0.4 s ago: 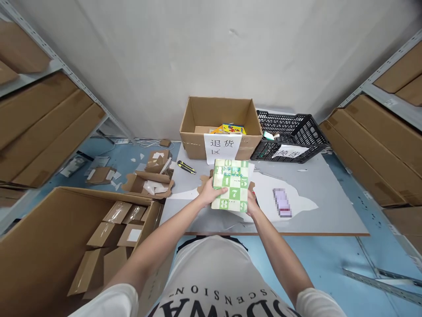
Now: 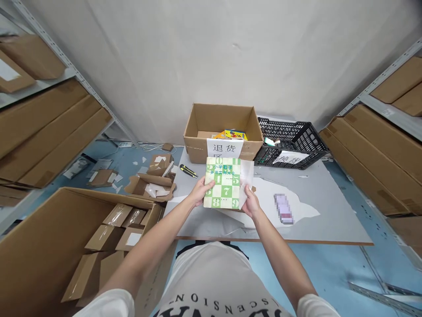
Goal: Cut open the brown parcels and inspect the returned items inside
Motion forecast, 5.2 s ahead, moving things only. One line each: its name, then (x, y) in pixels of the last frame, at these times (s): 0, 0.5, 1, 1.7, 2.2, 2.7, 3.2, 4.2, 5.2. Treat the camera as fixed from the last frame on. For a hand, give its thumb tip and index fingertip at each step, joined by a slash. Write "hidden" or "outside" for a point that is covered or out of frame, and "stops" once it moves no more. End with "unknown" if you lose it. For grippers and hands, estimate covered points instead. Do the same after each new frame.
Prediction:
white foam wrapping sheet: (245, 178) (231, 169) (217, 206) (229, 189) stops
green checkered book: (223, 183) (208, 165) (231, 172) (237, 166) (226, 164) (231, 175) (241, 166) (225, 168) (236, 160)
left hand: (216, 182)/(216, 177) (199, 166)/(201, 160) (218, 169)/(221, 164) (242, 181)/(230, 163) (223, 173)/(225, 166) (222, 180)/(231, 173) (234, 183)/(230, 167) (216, 170)/(216, 163) (215, 172)/(219, 169)
right hand: (244, 185)/(237, 181) (240, 175)/(232, 170) (246, 181)/(242, 172) (248, 176)/(248, 168) (231, 190)/(232, 173) (246, 183)/(241, 178) (248, 178)/(248, 170) (244, 192)/(254, 171) (249, 169)/(246, 162)

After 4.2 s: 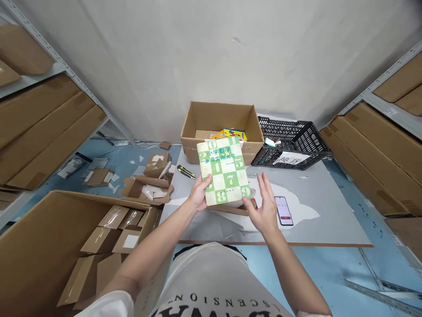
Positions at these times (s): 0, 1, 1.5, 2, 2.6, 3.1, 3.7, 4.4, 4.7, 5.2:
opened brown mailer box: (231, 208) (231, 208) (228, 200) (226, 204) (228, 202) (209, 187) (150, 154) (160, 176) stops
white foam wrapping sheet: (236, 203) (236, 203) (236, 203) (236, 203) (236, 203) (197, 165) (105, 140) hidden hidden hidden
green checkered book: (224, 171) (235, 162) (242, 129) (236, 140) (234, 134) (234, 134) (234, 134) (234, 134) hidden hidden
left hand: (214, 176)/(215, 168) (213, 177)/(218, 174) (218, 211)/(219, 197) (216, 224)/(217, 204) (212, 219)/(218, 207) (185, 190)/(190, 187) (138, 161)/(125, 149) (53, 257)/(31, 259) outside outside
right hand: (244, 200)/(255, 178) (249, 174)/(246, 166) (251, 133)/(248, 132) (247, 135)/(247, 135) (258, 202)/(262, 190) (233, 217)/(243, 200) (215, 235)/(218, 217) (178, 195)/(181, 181) (161, 198)/(164, 185) (105, 228)/(108, 212)

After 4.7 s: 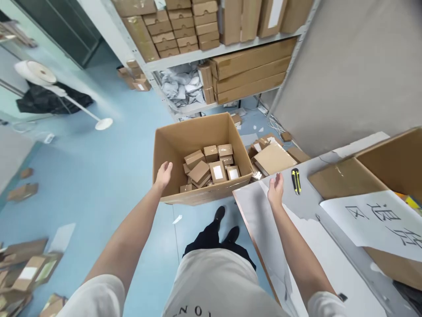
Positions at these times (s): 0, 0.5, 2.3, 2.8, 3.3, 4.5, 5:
taped brown parcel with white label: (218, 172) (218, 172) (217, 172) (212, 169) (194, 147) (311, 264) (314, 260)
right hand: (272, 180)/(280, 173) (233, 158)/(240, 151) (221, 173)/(224, 169) unknown

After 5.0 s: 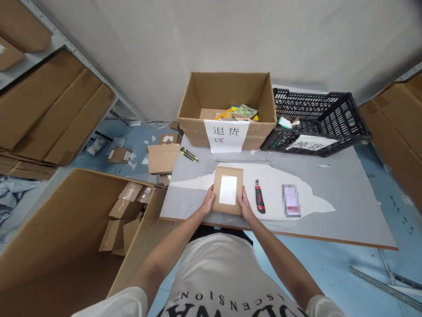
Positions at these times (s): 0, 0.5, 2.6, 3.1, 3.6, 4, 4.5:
left hand: (213, 192)/(215, 185) (215, 189)/(217, 183) (196, 190)/(204, 191) (202, 195)/(207, 197) (206, 205)/(206, 191) (207, 200)/(208, 191) (208, 194)/(208, 188)

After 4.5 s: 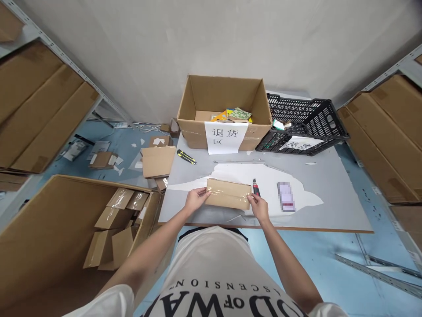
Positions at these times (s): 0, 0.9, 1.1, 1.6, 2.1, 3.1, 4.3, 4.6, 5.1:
left hand: (211, 194)/(210, 189) (206, 189)/(207, 189) (205, 197)/(205, 191) (209, 202)/(210, 197) (208, 192)/(208, 185) (208, 192)/(207, 188) (209, 186)/(209, 184) (211, 189)/(210, 186) (213, 190)/(208, 185)
right hand: (249, 197)/(249, 194) (253, 195)/(248, 193) (250, 205)/(251, 196) (245, 206)/(243, 198) (249, 196)/(247, 194) (251, 194)/(248, 193) (251, 190)/(250, 188) (250, 190)/(248, 191) (249, 187)/(248, 191)

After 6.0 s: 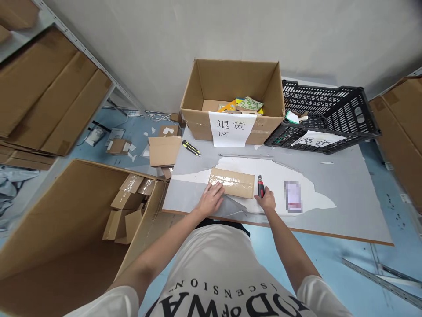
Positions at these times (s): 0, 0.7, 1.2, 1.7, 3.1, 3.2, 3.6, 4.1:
red and black utility knife: (260, 187) (224, 179) (216, 180) (219, 179) (282, 196) (280, 190) (267, 196) (266, 196)
left hand: (222, 198)/(227, 190) (224, 205)/(226, 188) (225, 207)/(226, 188) (222, 208)/(226, 188) (224, 208)/(227, 189) (224, 206)/(227, 188) (229, 197)/(227, 175) (227, 197)/(225, 171)
right hand: (256, 196)/(265, 187) (235, 185)/(225, 175) (232, 184)/(220, 178) (235, 182)/(223, 179) (302, 200)/(281, 193) (299, 203)/(282, 190) (272, 203)/(271, 193) (270, 201)/(270, 191)

